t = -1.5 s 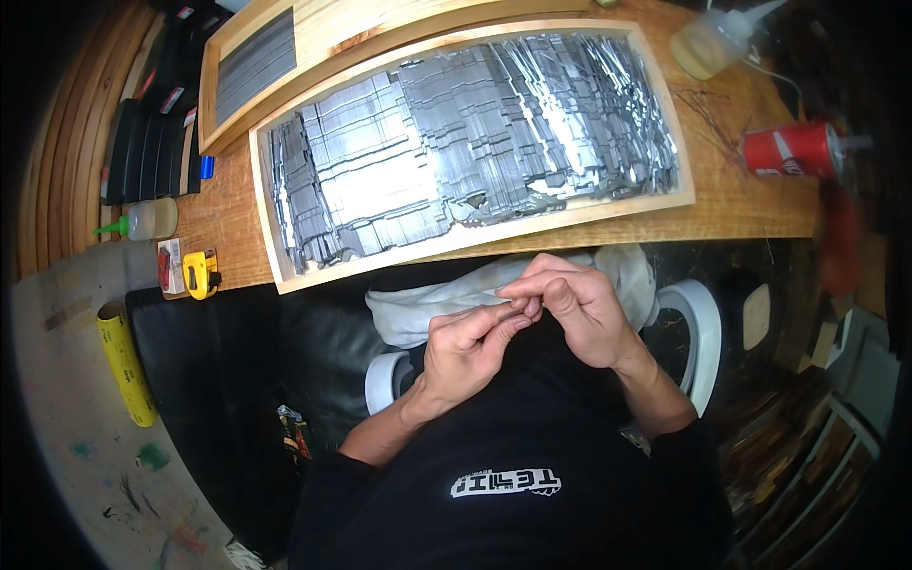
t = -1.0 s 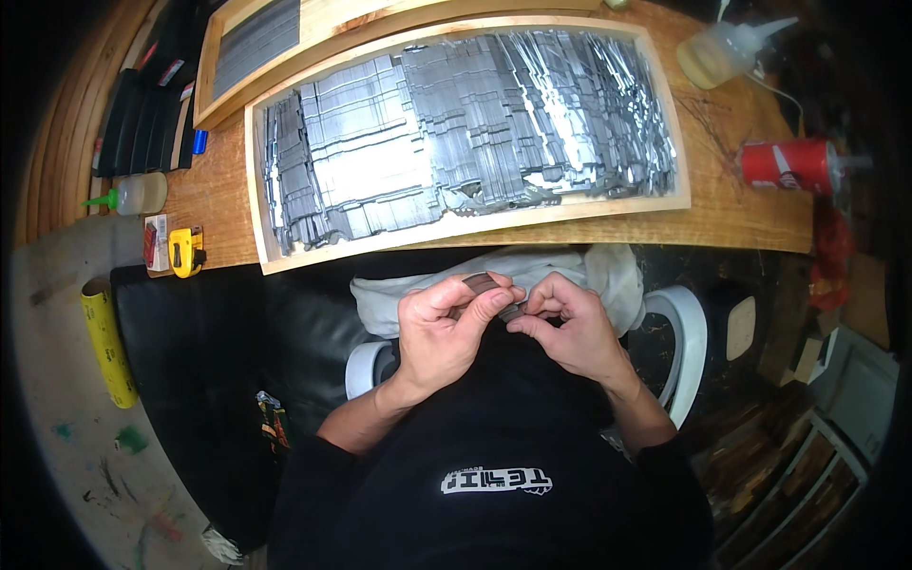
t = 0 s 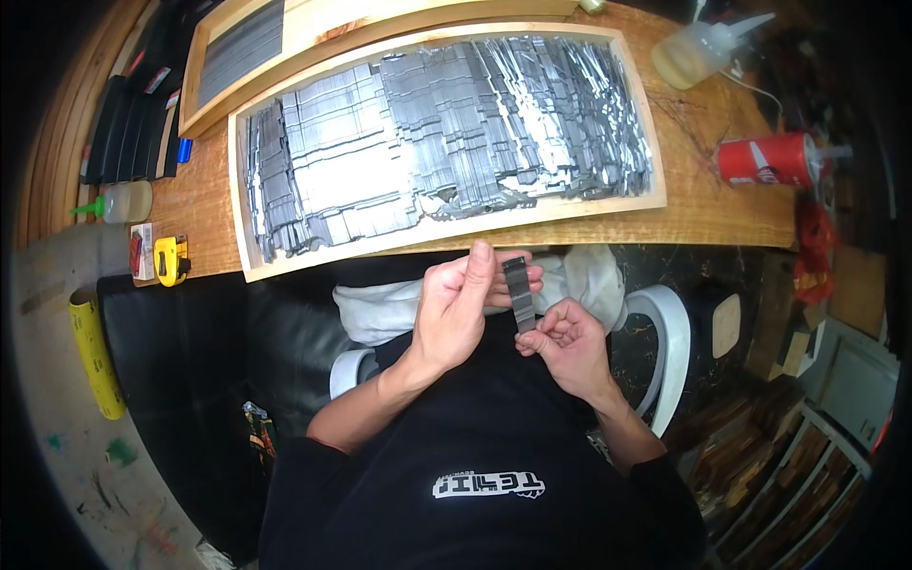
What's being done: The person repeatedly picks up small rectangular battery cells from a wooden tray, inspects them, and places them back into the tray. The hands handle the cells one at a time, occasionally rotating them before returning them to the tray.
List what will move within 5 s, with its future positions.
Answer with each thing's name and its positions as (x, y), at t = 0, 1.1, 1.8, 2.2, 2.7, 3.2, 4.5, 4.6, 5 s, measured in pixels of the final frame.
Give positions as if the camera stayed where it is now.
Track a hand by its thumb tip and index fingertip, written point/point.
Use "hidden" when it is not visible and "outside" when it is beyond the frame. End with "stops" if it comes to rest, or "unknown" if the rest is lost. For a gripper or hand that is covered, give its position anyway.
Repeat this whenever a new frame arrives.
bundle of thin grey metal strips: (520, 296) (500, 343) (472, 317) (470, 319) (473, 340) (471, 344) (310, 19) (308, 21) (297, 24)
left hand: (489, 253)/(522, 258) (514, 321)/(515, 334) (481, 292)/(493, 294) (480, 295)/(490, 297) (484, 320)/(494, 316) (481, 324)/(493, 320) (302, 73)/(259, 29) stops
right hand: (525, 334)/(544, 330) (499, 283)/(496, 288) (471, 269)/(460, 273) (469, 271)/(459, 274) (472, 298)/(461, 293) (468, 300)/(457, 294) outside outside (296, 15)/(322, 21)

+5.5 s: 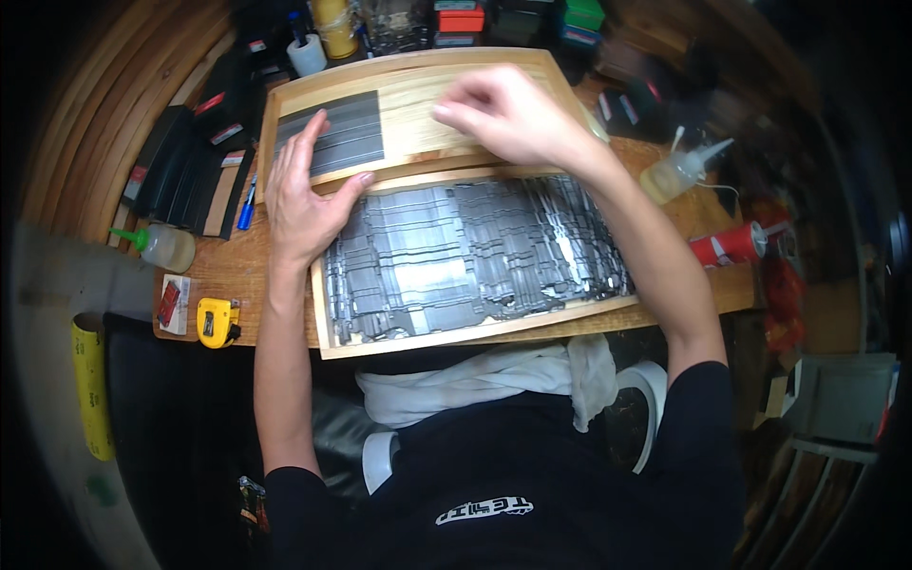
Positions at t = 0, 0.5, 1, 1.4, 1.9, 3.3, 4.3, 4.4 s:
bundle of thin grey metal strips: hidden hidden hidden (559, 225) (483, 229) (507, 250) (489, 248) (491, 251)
left hand: (371, 176)/(327, 113) (471, 244)/(490, 215) (502, 238)/(526, 209) (510, 191)/(510, 199) (475, 187)/(487, 189) (492, 203)/(510, 199) (487, 207)/(495, 208) (492, 213)/(496, 213)
right hand: (438, 112)/(444, 115) (556, 293)/(565, 260) (549, 285)/(552, 255) (575, 260)/(568, 246) (547, 283)/(564, 270) (531, 286)/(533, 296) (542, 245)/(548, 248) (530, 255)/(535, 258)

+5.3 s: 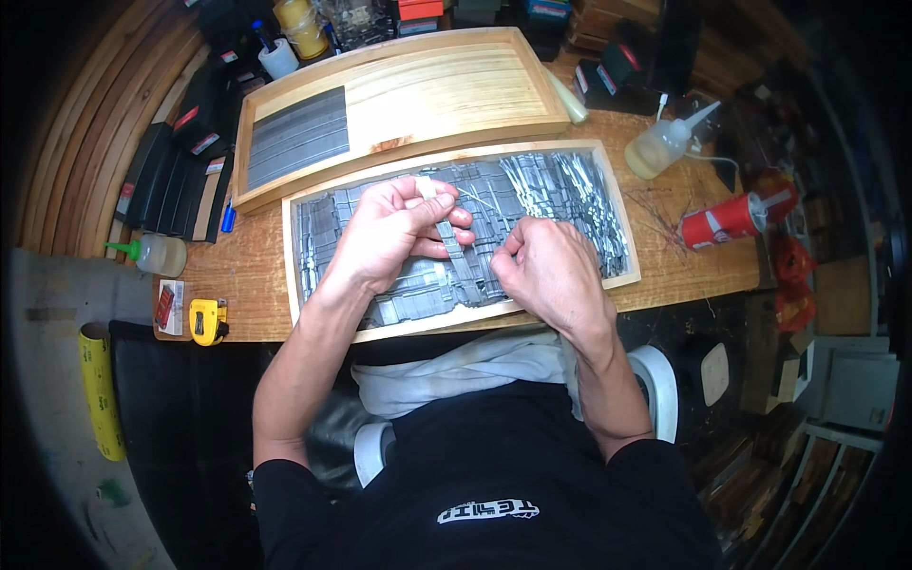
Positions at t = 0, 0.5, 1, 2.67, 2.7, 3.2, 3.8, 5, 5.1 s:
bundle of thin grey metal strips: (450, 239) (451, 240) (447, 237) (433, 194) (435, 193) (421, 191) (433, 213) (448, 218) (448, 219)
left hand: (447, 194)/(454, 193) (449, 196)/(457, 194) (443, 189)/(450, 188) (414, 162)/(429, 152) (416, 162)/(431, 154) (401, 157)/(417, 154) (421, 172)/(435, 167) (443, 182)/(450, 175) (445, 182)/(450, 177)
right hand: (505, 254)/(516, 254) (506, 257)/(524, 253) (513, 253)/(525, 258) (481, 269)/(471, 256) (480, 270)/(470, 258) (523, 254)/(534, 247) (518, 244)/(525, 252) (484, 253)/(484, 240) (487, 251)/(486, 238)

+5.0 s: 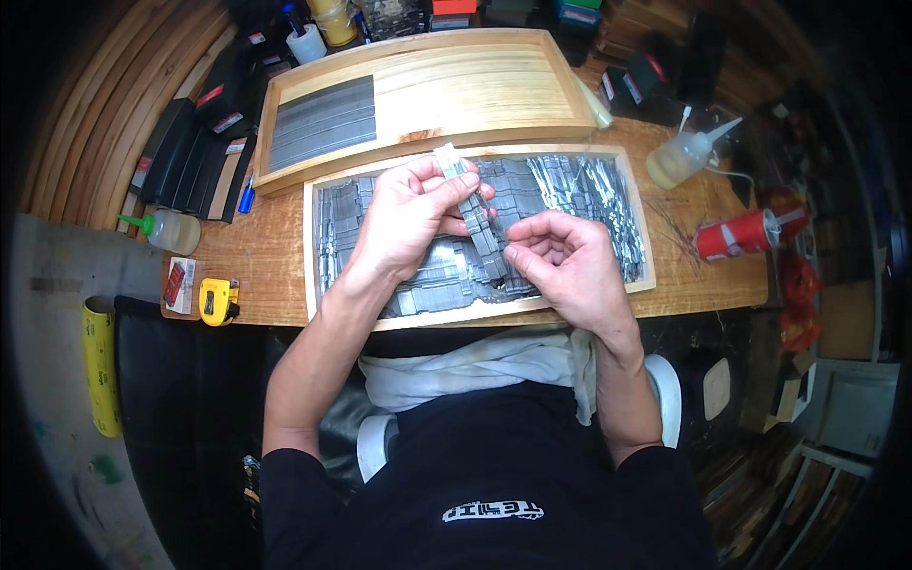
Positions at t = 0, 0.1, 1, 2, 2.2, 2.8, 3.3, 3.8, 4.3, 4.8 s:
bundle of thin grey metal strips: (473, 212) (474, 213) (463, 202) (468, 201) (471, 193) (462, 198) stops
left hand: (472, 176)/(477, 170) (473, 177)/(477, 173) (460, 172)/(472, 166) (463, 172)/(474, 163) (466, 173)/(477, 161) (450, 162)/(461, 157) stops
right hand: (507, 250)/(507, 237) (510, 247)/(509, 235) (491, 282)/(487, 270) (559, 169)/(562, 170) (507, 217)/(513, 209) (567, 258)/(584, 253) (581, 246)/(587, 237) (558, 248)/(579, 243) (572, 236)/(579, 239) (571, 237)/(580, 241)

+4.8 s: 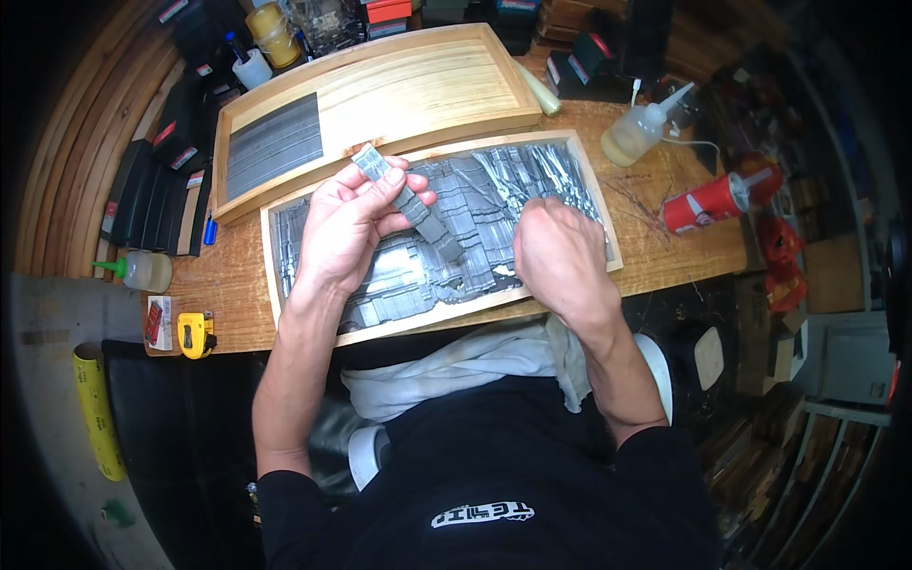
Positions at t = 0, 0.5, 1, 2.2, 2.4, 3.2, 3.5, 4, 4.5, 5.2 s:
bundle of thin grey metal strips: (410, 204) (417, 214) (460, 294) (475, 377) (468, 381) (460, 390) (475, 388) (513, 377) (504, 369) (499, 374)
left hand: (394, 170)/(407, 164) (407, 176)/(419, 172) (443, 261)/(454, 245) (466, 353)/(469, 338) (454, 357)/(456, 342) (442, 368)/(447, 357) (472, 369)/(475, 355) (521, 364)/(523, 353) (513, 354)/(517, 347) (506, 359)/(510, 355)
right hand: (528, 228)/(538, 231) (543, 218)/(545, 230) (496, 308)/(506, 325) (520, 427)/(518, 417) (520, 425)/(517, 417) (519, 420)/(525, 411) (518, 439)/(520, 426) (519, 449)/(513, 431) (508, 433)/(505, 420) (536, 430)/(537, 421)

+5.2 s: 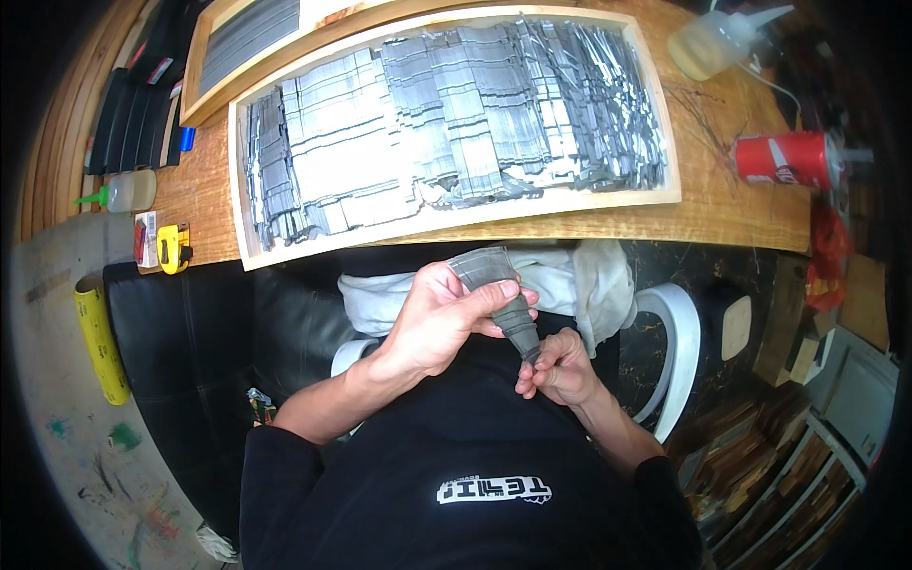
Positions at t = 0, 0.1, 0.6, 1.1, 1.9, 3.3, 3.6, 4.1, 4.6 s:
bundle of thin grey metal strips: (503, 304) (503, 303) (502, 304) (510, 301) (511, 302) (496, 338) stops
left hand: (512, 288)/(519, 283) (513, 288)/(520, 283) (508, 282)/(515, 278) (526, 293)/(533, 282) (524, 285)/(529, 275) (509, 320)/(521, 299) (510, 321)/(520, 304) (517, 325)/(530, 305) (510, 319)/(523, 301)
right hand: (537, 378)/(540, 368) (538, 378)/(542, 368) (529, 375)/(530, 368) (497, 378)/(496, 364) (497, 379)/(499, 365) (693, 287)/(608, 268) (695, 283)/(612, 270) (681, 271)/(600, 269) (652, 295)/(595, 282)

